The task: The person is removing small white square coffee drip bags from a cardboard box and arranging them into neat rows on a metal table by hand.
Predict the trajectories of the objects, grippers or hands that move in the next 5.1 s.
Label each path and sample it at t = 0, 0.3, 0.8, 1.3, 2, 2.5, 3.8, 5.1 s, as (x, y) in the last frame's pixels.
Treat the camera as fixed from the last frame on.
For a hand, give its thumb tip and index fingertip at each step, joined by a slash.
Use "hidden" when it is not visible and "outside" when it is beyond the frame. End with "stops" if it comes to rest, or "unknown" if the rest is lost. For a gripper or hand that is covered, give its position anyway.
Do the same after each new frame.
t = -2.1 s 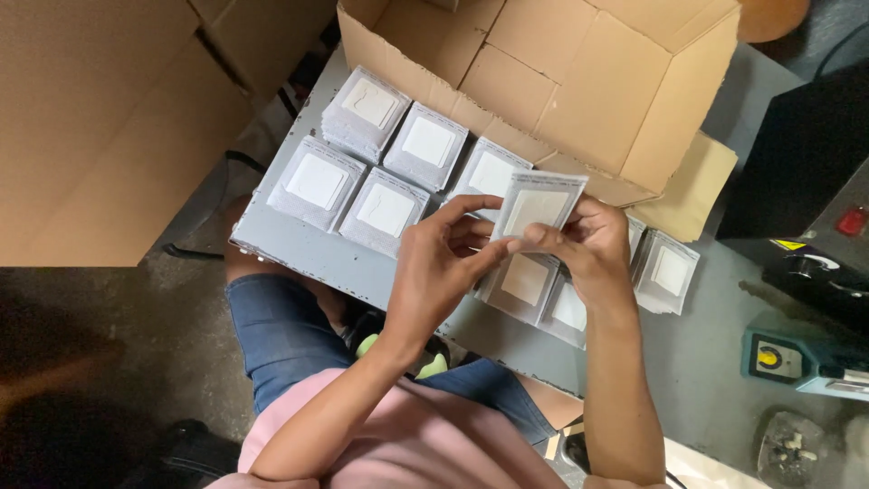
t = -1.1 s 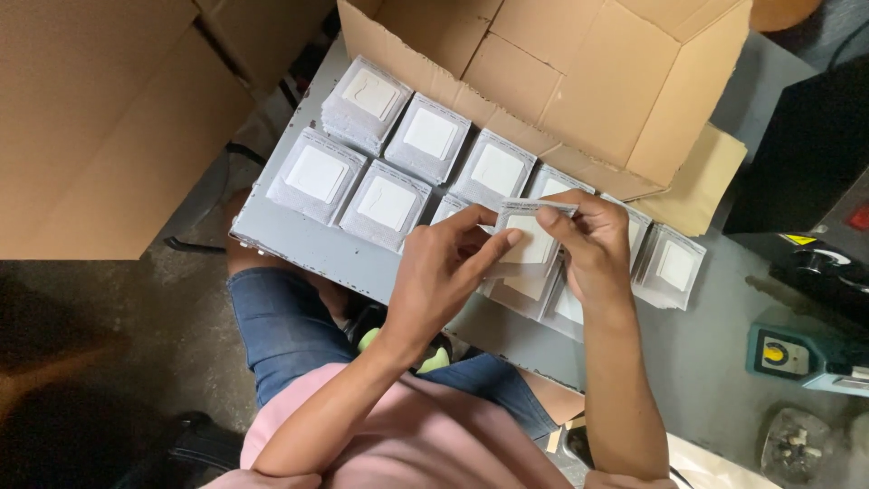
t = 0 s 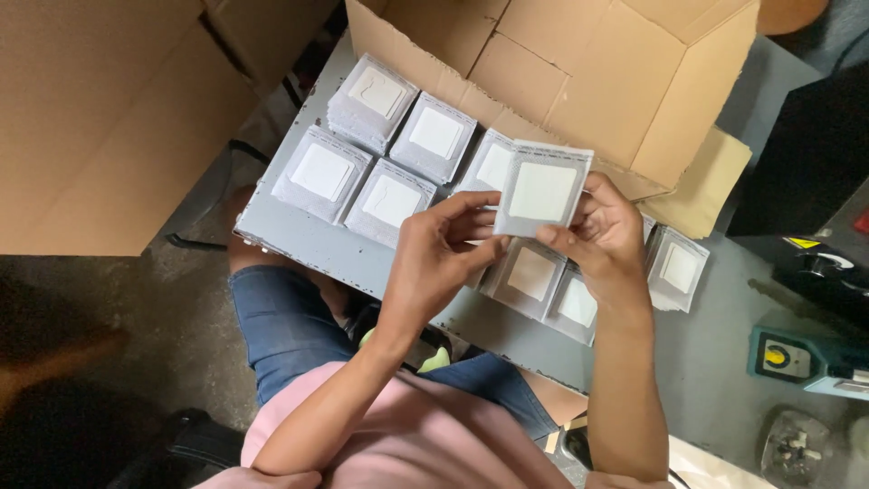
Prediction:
white square coffee drip bag: (542, 192) (566, 245) (536, 268) (511, 255) (515, 205) (514, 213) (596, 328) (578, 300)
left hand: (512, 242)/(507, 198) (515, 213)/(518, 198) (520, 255)/(513, 206) (512, 226)/(498, 193) (515, 229)/(483, 170) (509, 219)/(497, 213) (535, 292)/(552, 274) (542, 292)/(566, 275)
right hand: (538, 232)/(558, 182) (546, 243)/(558, 224) (530, 240)/(547, 179) (536, 233)/(550, 190) (528, 229)/(544, 184) (526, 216)/(535, 216) (627, 339)/(635, 324) (615, 306)/(630, 303)

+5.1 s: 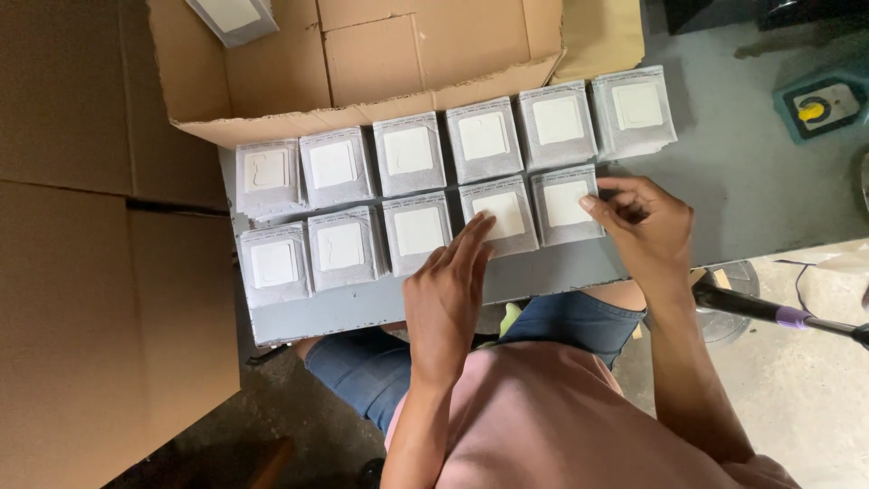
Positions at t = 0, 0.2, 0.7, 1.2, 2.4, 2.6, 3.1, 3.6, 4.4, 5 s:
white square coffee drip bag: (234, 14) (234, 14) (234, 14) (234, 14) (234, 14) (234, 14) (234, 14) (234, 14) (224, 8) (277, 44)
left hand: (488, 249)/(496, 220) (495, 247)/(487, 217) (485, 251)/(473, 219) (487, 251)/(472, 219) (494, 252)/(481, 217) (494, 255)/(478, 220) (374, 233)/(316, 178) (173, 58)/(132, 9) (153, 28)/(154, 1) (212, 14)/(211, 16)
right hand: (583, 200)/(598, 186) (594, 194)/(605, 181) (541, 237)/(537, 213) (536, 235)/(535, 214) (527, 234)/(527, 203) (539, 226)/(538, 201) (592, 157)/(587, 157) (336, 96)/(333, 95) (201, 24)/(246, 25) (273, 84)/(287, 69)

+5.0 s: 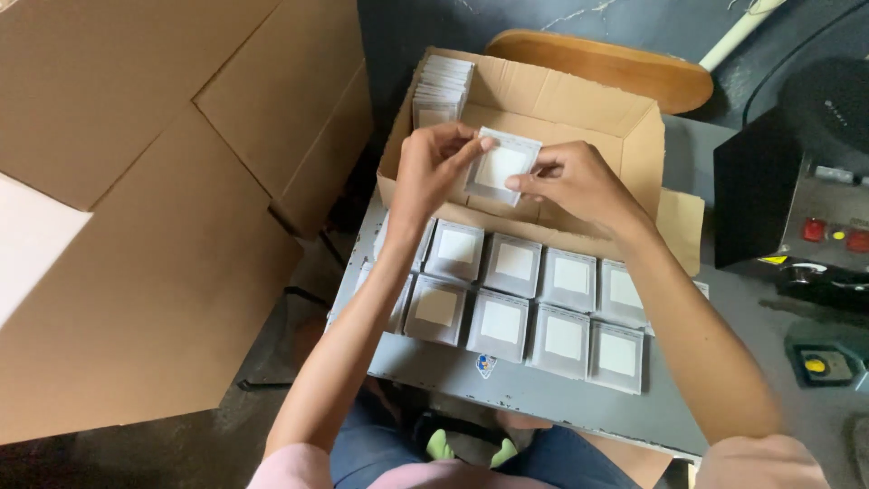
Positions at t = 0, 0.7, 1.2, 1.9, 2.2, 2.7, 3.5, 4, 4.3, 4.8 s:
white square coffee drip bag: (501, 167) (569, 282) (592, 299) (597, 317) (583, 335) (577, 334) (569, 348) (567, 347) (556, 338) (546, 323)
left hand: (497, 143)/(489, 142) (572, 266)/(562, 263) (594, 292)/(580, 290) (585, 343)/(576, 341) (565, 329)/(563, 329) (571, 343)/(563, 338) (572, 361)/(558, 364) (574, 361)/(559, 357) (577, 364)/(549, 357) (547, 343)/(543, 357)
right hand: (505, 187)/(511, 183) (594, 251)/(586, 261) (605, 282)/(612, 281) (607, 291)/(612, 257) (590, 327)/(584, 280) (583, 320)/(579, 282) (577, 321)/(573, 291) (590, 322)/(577, 288) (579, 328)/(578, 301) (576, 342)/(561, 296)

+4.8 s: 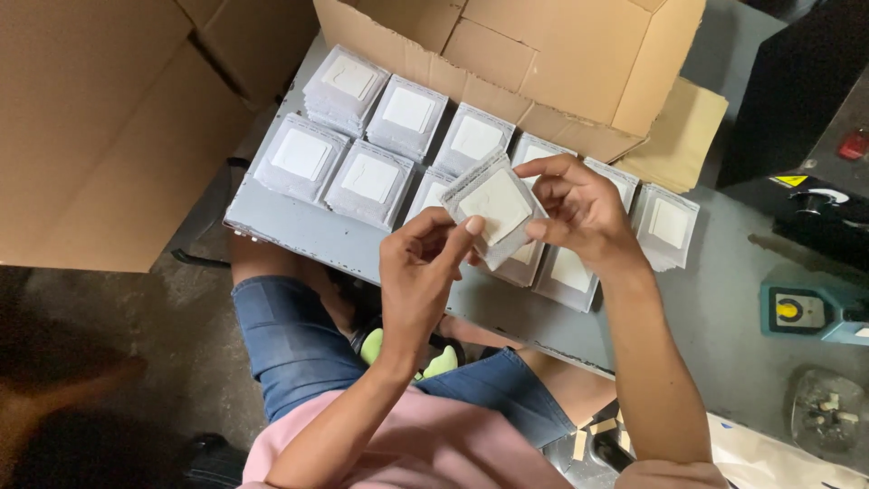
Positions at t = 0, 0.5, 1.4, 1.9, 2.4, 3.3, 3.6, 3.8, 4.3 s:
white square coffee drip bag: (494, 208) (503, 201) (508, 198) (510, 199) (512, 200) (490, 216) (507, 198) (496, 214) (487, 206)
left hand: (481, 222)/(474, 239) (504, 239)/(491, 225) (484, 216)/(468, 184) (485, 217)/(462, 183) (507, 235)/(499, 240) (481, 226)/(476, 229) (494, 238)/(485, 251) (486, 238)/(472, 238) (487, 238)/(475, 255)
right hand: (522, 230)/(518, 174) (526, 214)/(532, 203) (513, 215)/(519, 136) (507, 232)/(518, 148) (519, 215)/(533, 141) (528, 193)/(518, 207) (509, 212)/(525, 197) (501, 231)/(514, 212) (495, 244)/(502, 202)

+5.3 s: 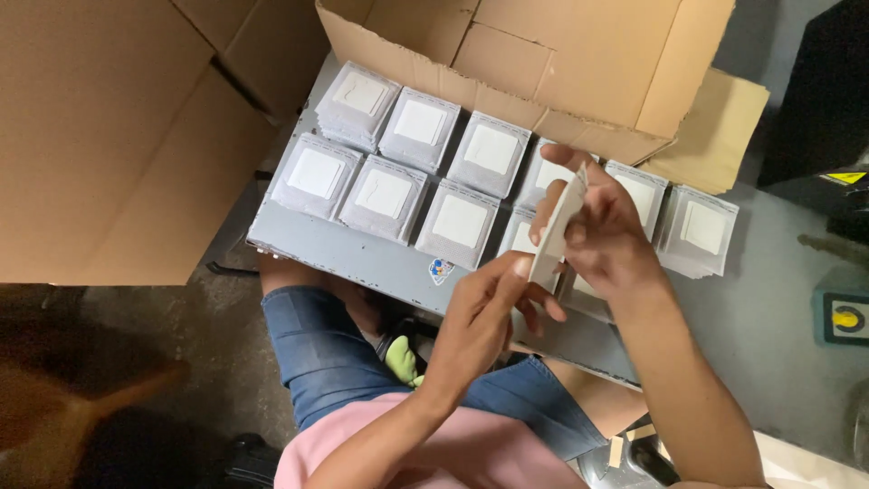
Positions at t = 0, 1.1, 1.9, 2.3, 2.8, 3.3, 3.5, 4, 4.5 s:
white square coffee drip bag: (557, 228) (511, 251) (521, 271) (519, 258) (487, 220) (487, 221) (486, 223) (554, 189) (653, 292)
left hand: (528, 262)/(559, 271) (500, 261)/(493, 265) (485, 247)/(498, 258) (501, 260)/(491, 266) (502, 261)/(487, 246) (497, 261)/(485, 249) (486, 260)/(480, 252) (479, 287)/(480, 298) (497, 327)/(497, 317)
right hand: (567, 239)/(544, 149) (533, 213)/(536, 231) (523, 225)/(522, 243) (522, 213)/(513, 223) (516, 230)/(519, 208) (529, 218)/(534, 192) (538, 204)/(534, 186) (576, 193)/(595, 182) (679, 295)/(685, 285)

